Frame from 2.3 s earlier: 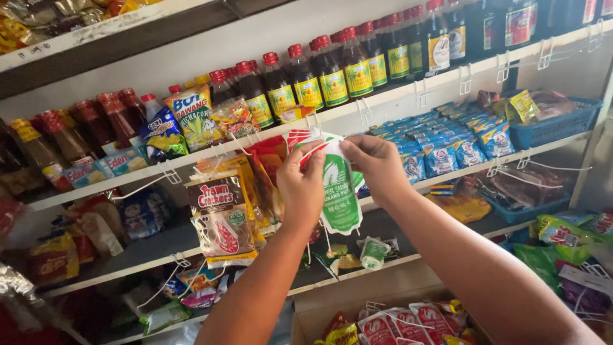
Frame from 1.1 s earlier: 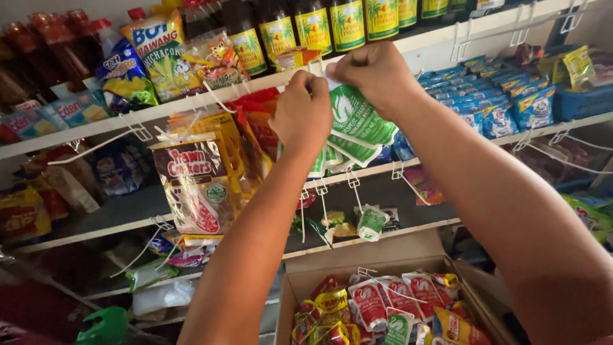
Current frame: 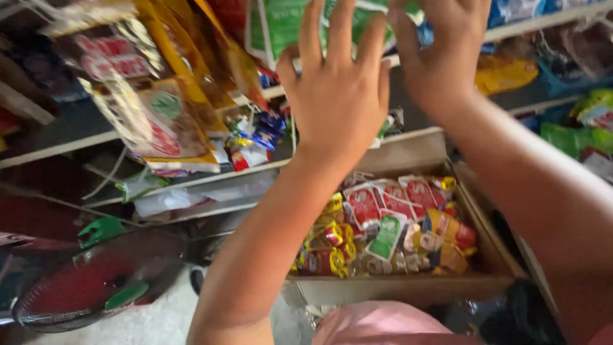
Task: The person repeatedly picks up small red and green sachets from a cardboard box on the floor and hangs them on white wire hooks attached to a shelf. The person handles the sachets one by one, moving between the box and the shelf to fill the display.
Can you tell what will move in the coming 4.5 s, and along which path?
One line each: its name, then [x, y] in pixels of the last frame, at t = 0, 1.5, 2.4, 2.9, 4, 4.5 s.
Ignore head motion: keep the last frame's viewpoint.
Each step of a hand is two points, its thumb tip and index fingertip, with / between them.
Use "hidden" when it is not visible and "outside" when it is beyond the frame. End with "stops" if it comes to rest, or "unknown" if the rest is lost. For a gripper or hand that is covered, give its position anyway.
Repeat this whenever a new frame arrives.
green vinegar sachet: [386, 237] [395, 205] [317, 78] [295, 23] [327, 36] [326, 23]
left hand: [379, 62]/[377, 19] [399, 227]/[383, 205] outside outside outside outside

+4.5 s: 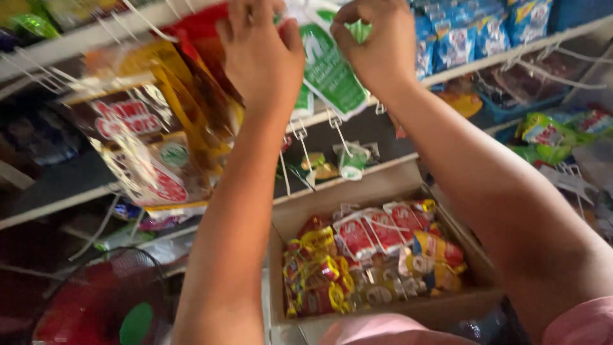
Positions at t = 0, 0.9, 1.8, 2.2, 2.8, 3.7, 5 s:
green vinegar sachet: [330, 67] hidden hidden [311, 52] stops
red soy sauce sachet: [353, 237] [341, 225] [365, 266] [364, 230] [419, 195] [439, 63] [384, 46]
left hand: [294, 28]/[279, 17] [359, 246]/[350, 237] [362, 277]/[363, 277] [374, 261]/[361, 238] [417, 147]/[419, 108] outside outside
right hand: [341, 33]/[344, 25] [396, 255]/[395, 254] [383, 245]/[378, 254] [379, 201]/[373, 200] [420, 146]/[414, 144] outside outside

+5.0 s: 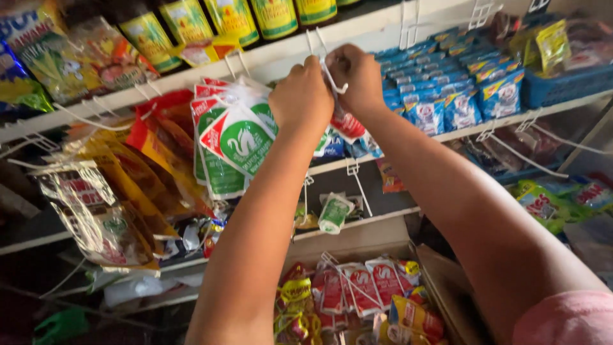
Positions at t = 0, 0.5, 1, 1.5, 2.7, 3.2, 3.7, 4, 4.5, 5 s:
red soy sauce sachet: [345, 117] [337, 123] hidden hidden hidden [321, 124] [321, 124] [321, 124] hidden hidden
red soy sauce sachet: [360, 287] [360, 287] [360, 287] [360, 287] [342, 314] [342, 289] [345, 266] [358, 204] [355, 150] [348, 151]
left hand: [319, 78]/[312, 71] [317, 106]/[314, 93] [343, 228]/[345, 220] [347, 296]/[346, 295] [333, 327]/[329, 327] [324, 321]/[321, 313] [333, 241]/[328, 231] [343, 159]/[337, 157] [334, 77]/[326, 87] [329, 87]/[321, 91]
right hand: [331, 64]/[331, 63] [323, 71]/[332, 75] [372, 180]/[372, 183] [361, 303]/[359, 295] [346, 295]/[334, 304] [344, 274]/[347, 265] [334, 241]/[341, 235] [361, 155]/[354, 153] [356, 78]/[350, 87] [347, 88]/[346, 93]

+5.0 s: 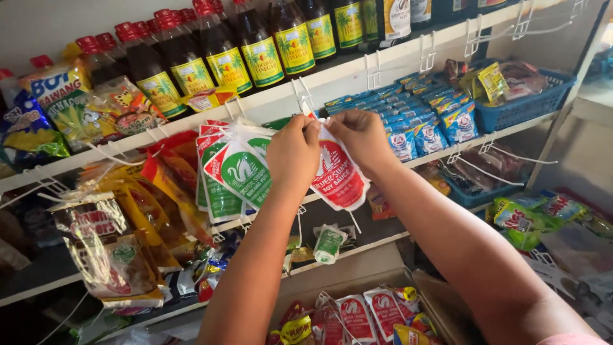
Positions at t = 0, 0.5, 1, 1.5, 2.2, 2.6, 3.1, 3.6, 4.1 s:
red soy sauce sachet: [335, 172] [332, 151] [327, 141] hidden hidden hidden hidden [337, 137] [337, 137]
red soy sauce sachet: [385, 311] [385, 311] [385, 311] [385, 311] [385, 311] [365, 290] [365, 303] [367, 309] [345, 254]
left hand: [315, 121]/[310, 125] [315, 137]/[306, 122] [311, 141]/[306, 116] [351, 229]/[355, 211] [369, 318]/[367, 312] [367, 304]/[360, 307] [360, 309]/[356, 309] [353, 336]/[349, 335] [300, 261]/[272, 233]
right hand: [329, 122]/[329, 126] [310, 104]/[311, 106] [317, 109]/[317, 107] [359, 211]/[358, 205] [382, 330]/[381, 320] [382, 335]/[381, 322] [389, 316]/[386, 316] [385, 279]/[379, 278] [352, 230]/[345, 227]

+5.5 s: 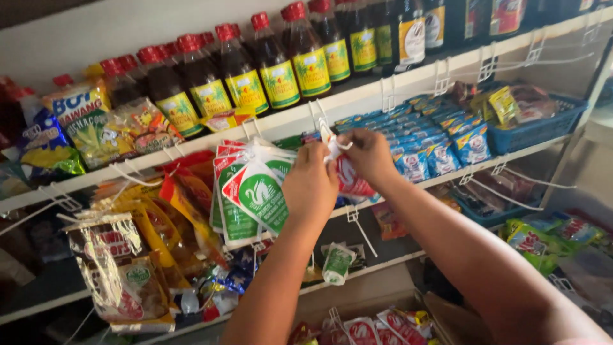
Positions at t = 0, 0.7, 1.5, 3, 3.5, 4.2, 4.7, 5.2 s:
red soy sauce sachet: [351, 176] [320, 144] hidden hidden [327, 183] [327, 183] hidden hidden
red soy sauce sachet: [362, 333] [362, 333] [362, 333] outside [363, 340] [358, 248] [342, 202] [346, 206]
left hand: [333, 162]/[324, 151] [327, 171]/[324, 154] [363, 314]/[364, 310] outside [358, 335]/[357, 323] [339, 204]/[333, 205] [315, 152]/[310, 156] [319, 159]/[310, 160]
right hand: [341, 143]/[341, 143] [333, 139]/[339, 129] [380, 305]/[379, 304] outside [369, 322]/[360, 318] [356, 201]/[348, 199] [332, 150]/[329, 155] [333, 154]/[331, 157]

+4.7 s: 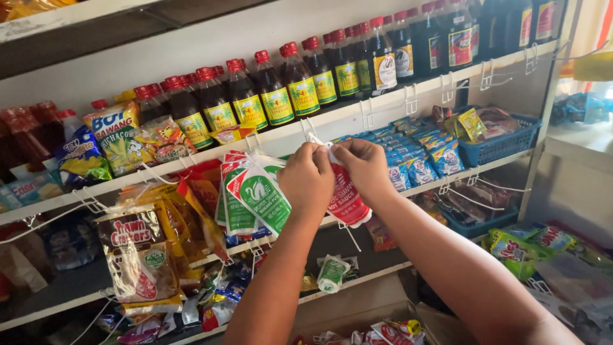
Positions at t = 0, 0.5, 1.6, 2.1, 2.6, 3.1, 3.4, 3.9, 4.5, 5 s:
red soy sauce sachet: [346, 192] [349, 195] [340, 179] hidden hidden hidden hidden hidden hidden hidden
left hand: [324, 147]/[320, 152] [326, 155]/[319, 157] [325, 175]/[317, 153] [343, 228]/[341, 216] outside/[342, 342] outside outside outside outside [349, 342]/[320, 339]
right hand: [337, 148]/[335, 153] [337, 154]/[335, 158] [322, 141]/[328, 141] [361, 191]/[364, 190] [367, 335]/[365, 331] outside outside outside outside outside

